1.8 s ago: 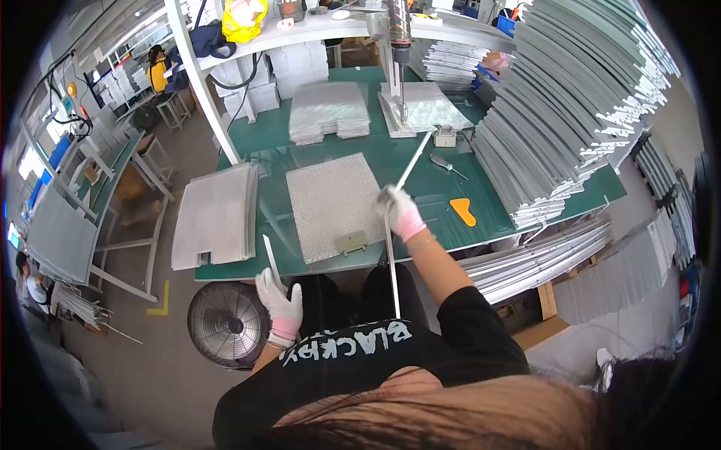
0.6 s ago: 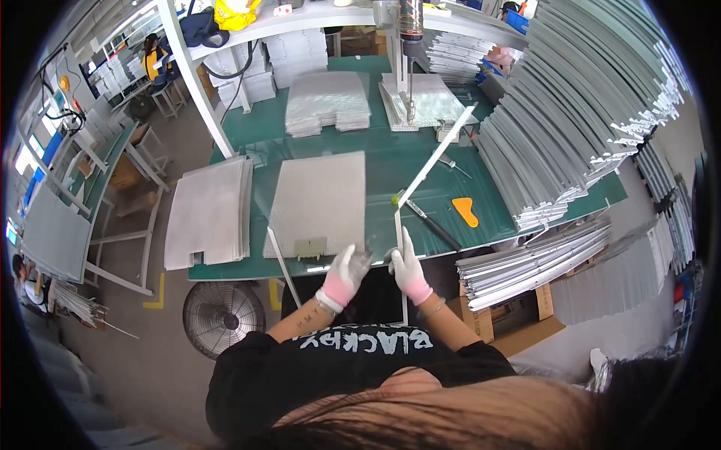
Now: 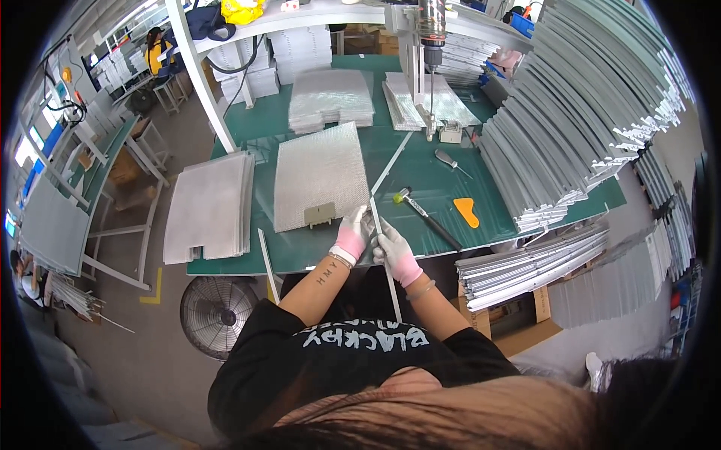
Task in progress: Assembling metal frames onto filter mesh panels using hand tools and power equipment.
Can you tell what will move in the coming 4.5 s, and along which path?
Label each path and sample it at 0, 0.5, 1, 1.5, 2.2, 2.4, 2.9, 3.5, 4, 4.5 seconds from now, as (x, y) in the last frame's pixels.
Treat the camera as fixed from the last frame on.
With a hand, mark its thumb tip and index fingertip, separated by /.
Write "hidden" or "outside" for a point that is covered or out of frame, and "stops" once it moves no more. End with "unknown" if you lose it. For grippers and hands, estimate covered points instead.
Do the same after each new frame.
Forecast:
metal mesh filter panel: (321, 178) (326, 178) (329, 185) (331, 184) (312, 166) (288, 154) (325, 62) (327, 75) (332, 141) (336, 168)
aluminum frame strip: (382, 242) (385, 242) (393, 236) (395, 244) (393, 251) (387, 252) (404, 203) stops
left hand: (361, 207)/(366, 207) (370, 205)/(373, 205) (365, 235)/(375, 229) (284, 226)/(287, 210) (254, 247)/(247, 234) (225, 262)/(228, 246) (260, 166)/(254, 156) (273, 187)/(269, 172) (265, 207)/(266, 188) (271, 200)/(269, 185)
right hand: (378, 237)/(376, 217) (383, 241)/(384, 222) (375, 203)/(377, 206) (381, 211)/(382, 215) (378, 229)/(374, 226) (370, 232)/(366, 222) (394, 152)/(409, 167) (400, 165)/(407, 172) (408, 177)/(412, 179) (409, 182)/(407, 176)

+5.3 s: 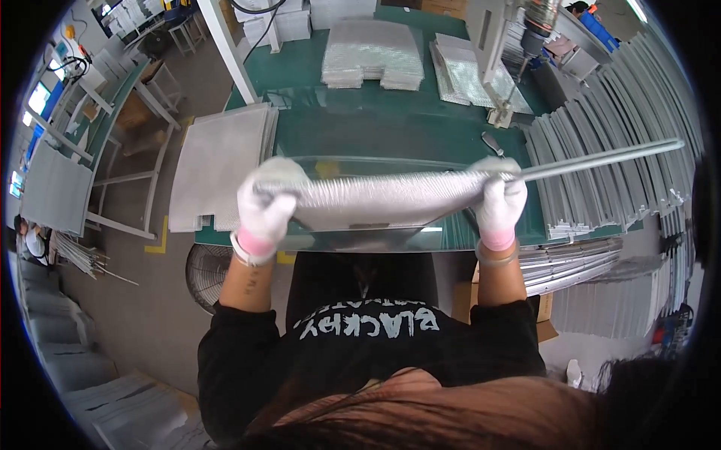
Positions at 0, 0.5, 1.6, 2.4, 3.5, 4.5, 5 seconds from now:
metal mesh filter panel: (381, 200) (381, 295) (383, 205) (384, 203) (357, 197) (375, 193) (343, 159)
aluminum frame strip: (467, 207) (457, 258) (474, 205) (471, 206) (442, 227) (461, 205) (329, 129)
mallet with yellow-green tip: (455, 195) (455, 195) (455, 195) (455, 195) (455, 195) (455, 195) (482, 199)
left hand: (290, 192)/(293, 183) (315, 250)/(333, 238) (307, 214)/(303, 204) (293, 202)/(290, 194) (308, 156)/(267, 140) (277, 156)/(268, 139) (433, 176)/(452, 170)
right hand: (487, 180)/(480, 172) (485, 313)/(480, 302) (489, 183)/(479, 179) (473, 182)/(514, 139) (423, 175)/(376, 148) (496, 170)/(497, 149) (480, 227)/(485, 221)

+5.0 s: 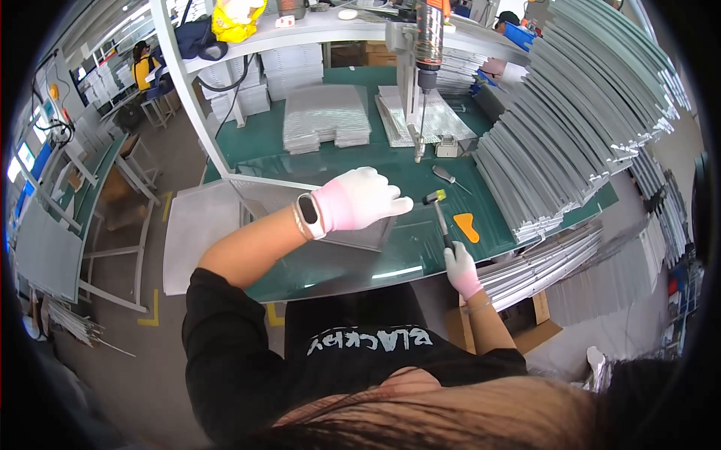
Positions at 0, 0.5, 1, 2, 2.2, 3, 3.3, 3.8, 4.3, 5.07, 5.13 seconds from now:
metal mesh filter panel: (310, 208) (310, 201) (312, 198) (307, 194) (308, 194) hidden hidden (320, 257) (353, 290) (391, 305) (392, 305)
aluminum frame strip: (295, 186) (311, 167) (313, 166) (311, 163) (312, 162) hidden hidden (363, 235) (403, 280) (398, 288) (399, 287)
mallet with yellow-green tip: (444, 225) (521, 163) (442, 216) (427, 224) stops
orange power screwdriver with feeder: (429, 45) (429, 45) (429, 45) (430, 78) (424, 81) (381, 96) (389, 96) (425, 87) (423, 119) (428, 169) (421, 173)
left hand: (386, 209)/(401, 201) (403, 190)/(397, 155) (404, 194)/(398, 162) (405, 191)/(399, 184) (405, 191)/(401, 182) (403, 201)/(392, 200) (404, 202)/(393, 200) (322, 331)/(315, 322) (343, 257)/(331, 247) (370, 296)/(366, 281) (370, 295)/(365, 281)
right hand: (448, 250)/(453, 244) (510, 221)/(519, 183) (459, 246)/(452, 217) (433, 32)/(427, 39) (417, 39)/(408, 26) (391, 90)/(344, 71) (401, 99)/(353, 73) (446, 43)/(424, 43) (429, 96)/(406, 61) (413, 172)/(399, 130) (405, 181)/(397, 137)

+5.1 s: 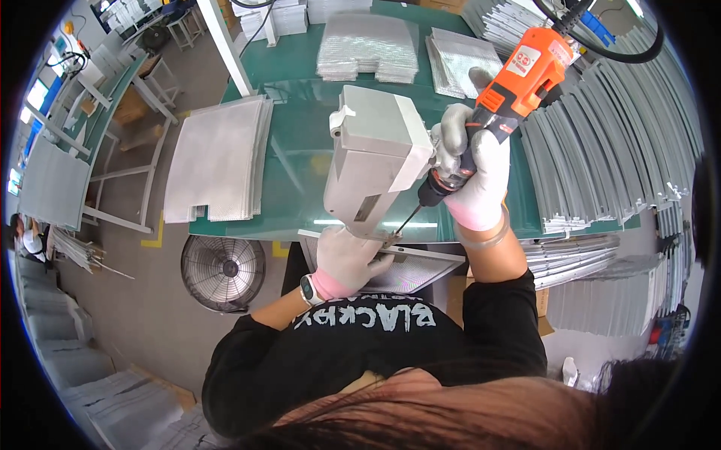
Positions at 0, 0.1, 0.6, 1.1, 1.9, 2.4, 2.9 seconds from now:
metal mesh filter panel: (406, 270) (407, 270) (406, 277) (401, 273) (466, 290) (504, 386) (485, 337)
aluminum frame strip: (417, 252) (418, 252) (422, 260) (414, 250) (471, 274) (513, 398) (495, 348)
orange power screwdriver with feeder: (487, 129) (477, 132) (473, 156) (494, 102) (520, 66) stops
left hand: (385, 255)/(384, 238) (386, 254)/(383, 237) (395, 255)/(402, 237) (392, 252)/(381, 244) (455, 300)/(462, 297) (299, 203)/(288, 178) (372, 227)/(384, 198)
right hand: (480, 133)/(464, 75) (468, 141)/(461, 82) (454, 183)/(440, 126) (494, 94)/(465, 64) (485, 314)/(494, 297) (470, 404)/(464, 404) (455, 365)/(450, 362)

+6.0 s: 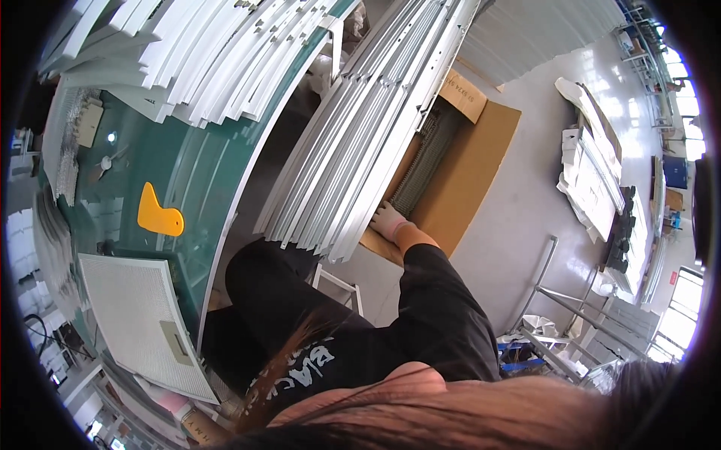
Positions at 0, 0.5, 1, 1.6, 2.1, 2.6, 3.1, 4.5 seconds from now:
metal mesh filter panel: (142, 323) (144, 325) (144, 316) (149, 315) (155, 309) (163, 291) (167, 310) (152, 337)
aluminum frame strip: (126, 261) (126, 258) (129, 250) (133, 246) (140, 238) (144, 221) (145, 247) (135, 279)
stack of gray plastic latches: hidden hidden hidden hidden (402, 219) (240, 317) (101, 107) (100, 123)
left hand: (151, 372)/(142, 364) (151, 375)/(140, 368) (171, 357)/(154, 350) (148, 364)/(134, 357) (153, 363)/(139, 357) (150, 359)/(146, 346) (171, 374)/(167, 363) (152, 388)/(153, 373)
right hand: (382, 229)/(377, 225) (377, 213)/(373, 203) (390, 221)/(389, 213) (398, 227)/(397, 208) (403, 230)/(410, 205) (283, 326)/(238, 322) (128, 129)/(119, 119) (401, 221)/(403, 184)

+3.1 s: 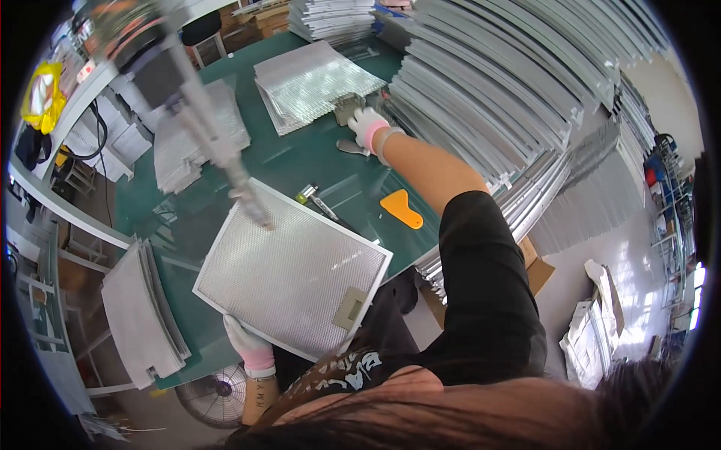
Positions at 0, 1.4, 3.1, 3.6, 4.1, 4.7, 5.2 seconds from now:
metal mesh filter panel: (293, 270) (220, 282) (297, 264) (296, 268) (292, 267) (271, 262) (271, 261)
aluminum frame strip: (323, 217) (243, 231) (330, 211) (330, 215) (325, 211) (304, 208) (303, 207)
open cardboard box: (530, 273) (530, 273) (530, 273) (530, 273) (530, 273) (511, 283) (502, 279)
stack of gray plastic latches: (350, 109) (362, 123) stops
stack of gray plastic latches: hidden hidden (361, 154) (327, 141) stops
left hand: (238, 319)/(235, 309) (187, 317)/(190, 307) (246, 303)/(229, 292) (256, 309)/(234, 299) (252, 303)/(224, 290) (214, 295)/(221, 282) (213, 296)/(220, 280)
right hand: (361, 143)/(355, 129) (449, 319)/(460, 294) (376, 175)/(349, 141) (340, 148)/(318, 135) (504, 327)/(515, 332) (473, 319)/(491, 309) (472, 319)/(478, 313)

